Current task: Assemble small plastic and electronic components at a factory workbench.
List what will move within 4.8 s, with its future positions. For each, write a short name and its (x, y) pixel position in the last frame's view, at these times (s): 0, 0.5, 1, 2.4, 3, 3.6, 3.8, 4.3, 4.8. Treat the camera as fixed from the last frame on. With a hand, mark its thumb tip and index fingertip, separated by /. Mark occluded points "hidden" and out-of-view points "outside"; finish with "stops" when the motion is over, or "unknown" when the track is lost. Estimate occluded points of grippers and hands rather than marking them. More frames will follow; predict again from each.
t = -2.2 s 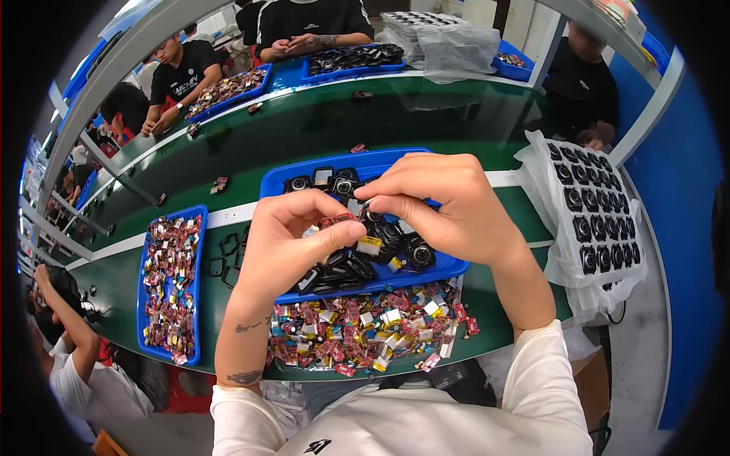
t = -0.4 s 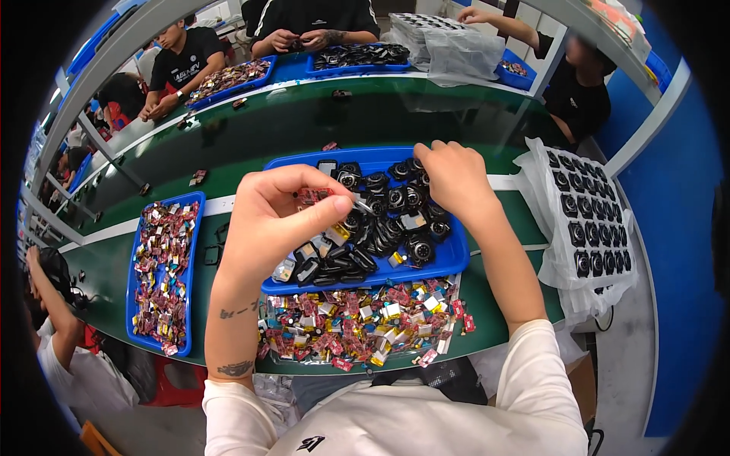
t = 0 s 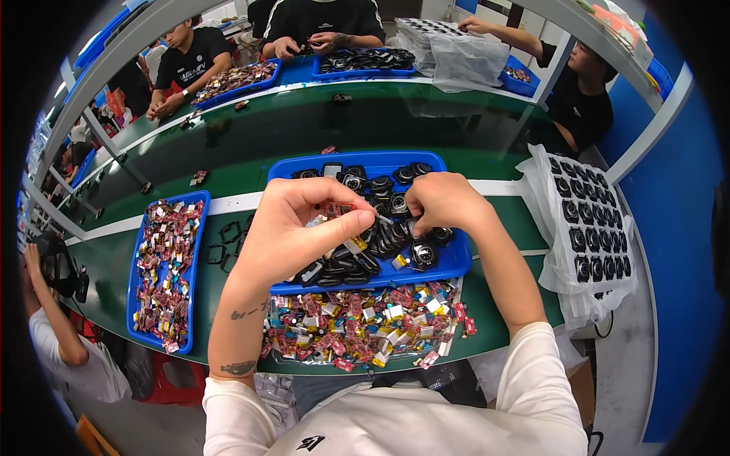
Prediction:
red circuit board with battery: (338, 214) (331, 205) (335, 211) (378, 193) (426, 132) (435, 164) (435, 164) (435, 164) hidden
black plastic watch casing: (415, 217) (380, 199) (380, 206) (376, 182) (431, 123) (458, 153) hidden hidden hidden
red circuit board with battery: hidden hidden hidden hidden hidden hidden hidden (351, 298) (366, 213)
left hand: (368, 220)/(366, 214) (359, 204)/(358, 201) (363, 208)/(363, 199) (370, 202)/(369, 198) (265, 140)/(265, 145) (244, 125)/(254, 167) (259, 133)/(271, 143) (304, 161)/(314, 155) (364, 217)/(359, 193)
right hand: (420, 232)/(426, 211) (376, 212)/(359, 183) (372, 214)/(353, 189) (389, 191)/(379, 171) (438, 125)/(431, 116) (461, 143)/(462, 141) (411, 204)/(400, 194) (365, 305)/(363, 294) (372, 209)/(372, 199)

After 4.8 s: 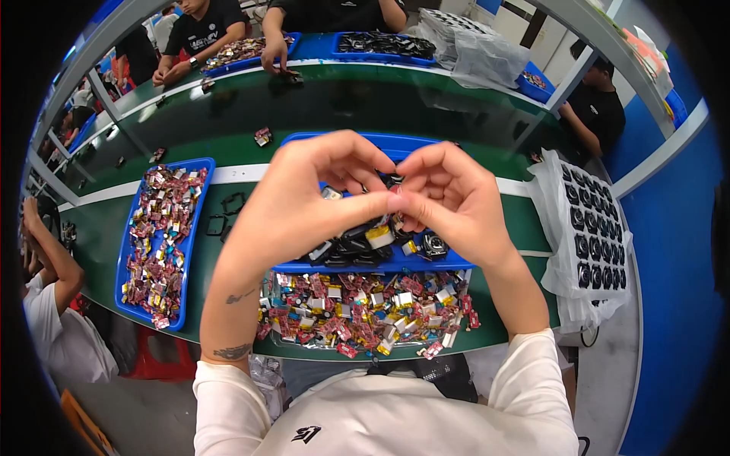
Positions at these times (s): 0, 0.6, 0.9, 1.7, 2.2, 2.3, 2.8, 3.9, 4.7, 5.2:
red circuit board with battery: (394, 199) (416, 189) (436, 192) (422, 195) (432, 189) (434, 187) (446, 200) (323, 166) (353, 199) (355, 203)
black plastic watch casing: hidden hidden hidden hidden hidden hidden hidden (399, 217) (402, 200) (395, 201)
left hand: (394, 203)/(389, 177) (406, 193)/(395, 192) (414, 205)/(419, 197) (409, 203)/(400, 200) (413, 194)/(406, 184) (418, 200)/(412, 191) (430, 203)/(427, 204) (362, 168)/(355, 173) (378, 200)/(369, 199) (376, 201)/(368, 201)
right hand: (401, 196)/(400, 186) (428, 190)/(431, 187) (444, 172)/(445, 178) (433, 196)/(435, 185) (444, 181)/(450, 181) (445, 179)/(454, 179) (458, 196)/(468, 189) (395, 226)/(393, 212) (399, 213)/(388, 184) (393, 212)/(381, 184)

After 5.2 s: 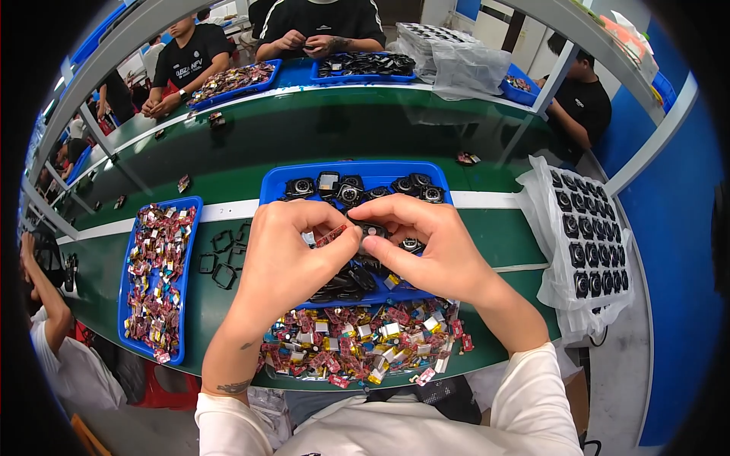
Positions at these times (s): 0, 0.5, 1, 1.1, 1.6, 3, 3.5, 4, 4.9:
red circuit board with battery: (332, 236) (334, 234) (360, 222) (369, 215) (388, 225) (396, 253) (417, 249) (428, 231) (464, 146)
black plastic watch casing: (372, 230) (374, 227) (383, 212) (387, 204) (386, 213) (399, 246) (426, 240) (440, 220) (470, 136)
left hand: (352, 232)/(346, 231) (359, 228)/(352, 228) (362, 230)/(359, 219) (362, 228)/(358, 217) (380, 240)/(382, 240) (388, 261)/(379, 256) (396, 340)/(365, 324) (383, 394)/(321, 403) (410, 391)/(413, 364)
right hand: (370, 242)/(356, 214) (378, 234)/(361, 213) (390, 215)/(374, 195) (395, 208)/(380, 190) (399, 215)/(394, 197) (408, 255)/(398, 234) (432, 238)/(424, 218) (438, 221)/(431, 198) (474, 137)/(475, 127)

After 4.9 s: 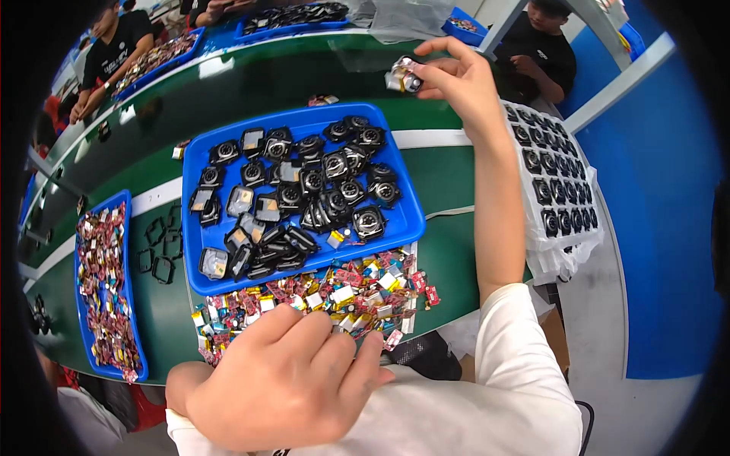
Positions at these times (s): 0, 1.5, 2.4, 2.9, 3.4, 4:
red circuit board with battery: (403, 79) (425, 105) stops
black plastic watch casing: (408, 68) (426, 99) stops
green-labelled tea bottle: hidden hidden (305, 219) (349, 324) (337, 372) (302, 404)
white bottle cap: hidden hidden (332, 109) (432, 281) (435, 290) (491, 251)
left hand: (376, 373)/(372, 343) (295, 253)/(289, 215) (362, 342)/(324, 224) (334, 388)/(323, 320) (345, 445)/(364, 379) outside/(316, 407)

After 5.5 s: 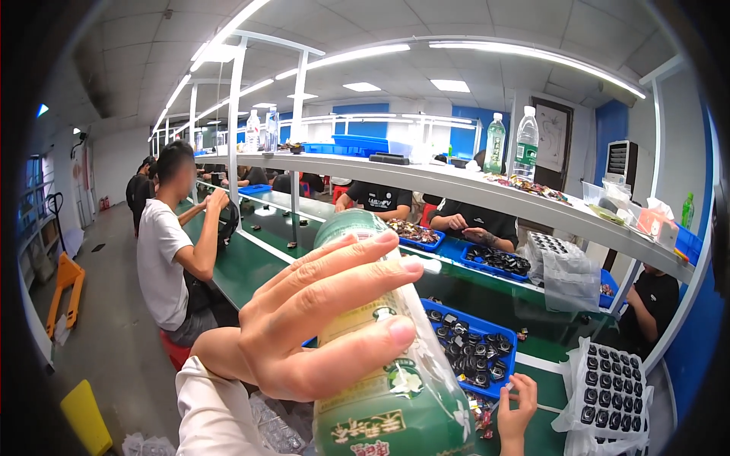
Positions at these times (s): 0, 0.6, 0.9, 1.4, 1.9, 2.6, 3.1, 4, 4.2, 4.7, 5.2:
green-labelled tea bottle: (379, 348) (375, 401) (379, 429) (399, 403) (405, 393) (402, 391) (402, 391) (402, 394) (402, 394) (395, 410) (395, 381)
white bottle cap: (510, 386) (511, 393) (514, 397) (517, 403) (517, 405) (513, 404) (512, 405) (511, 405) (513, 406) (503, 405) (498, 403)
left hand: (400, 353)/(412, 319) (388, 377)/(392, 335) (379, 381)/(387, 335) (384, 380)/(393, 333) stops
right hand: (505, 390)/(511, 378) (504, 394)/(509, 381) (504, 394)/(509, 381) (504, 401)/(509, 388) (506, 402)/(509, 387) (502, 402)/(505, 388) (501, 403)/(505, 388) (500, 402)/(504, 387) (501, 403)/(505, 388) (493, 402)/(500, 388) (491, 405)/(498, 391)

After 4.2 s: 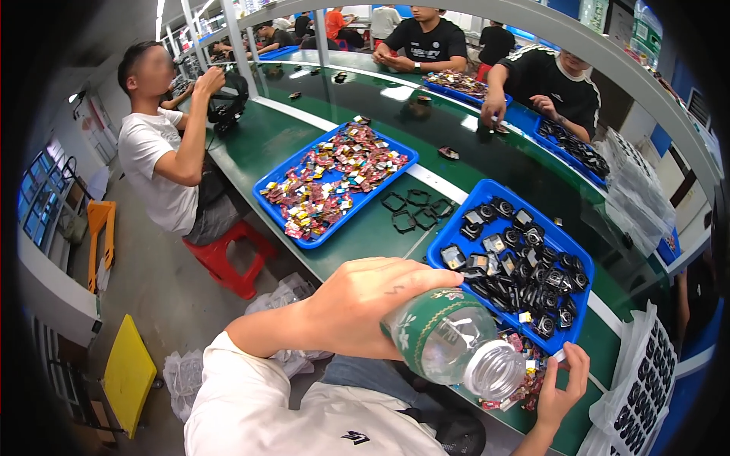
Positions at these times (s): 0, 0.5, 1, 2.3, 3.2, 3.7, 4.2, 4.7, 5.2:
green-labelled tea bottle: (445, 335) (469, 360) (503, 386) (542, 390) (569, 276) (558, 277) (557, 293) (564, 296) (566, 293)
white bottle cap: (560, 356) (555, 352) (552, 355) (545, 350) (636, 295) (620, 286) (628, 302) (632, 300) (634, 297)
left hand: (428, 340)/(457, 278) (481, 334)/(530, 319) (517, 350)/(594, 376) (549, 373)/(631, 331) (545, 305)/(591, 238) (531, 313)/(570, 254) (530, 336)/(567, 276) (533, 340)/(569, 275) (541, 338)/(572, 273)
right hand: (554, 360)/(566, 345) (547, 356)/(560, 343) (544, 359)/(557, 347) (538, 356)/(552, 343) (627, 312)/(645, 291) (614, 302)/(629, 281) (621, 310)/(643, 304) (619, 313)/(640, 293) (631, 309)/(643, 295)

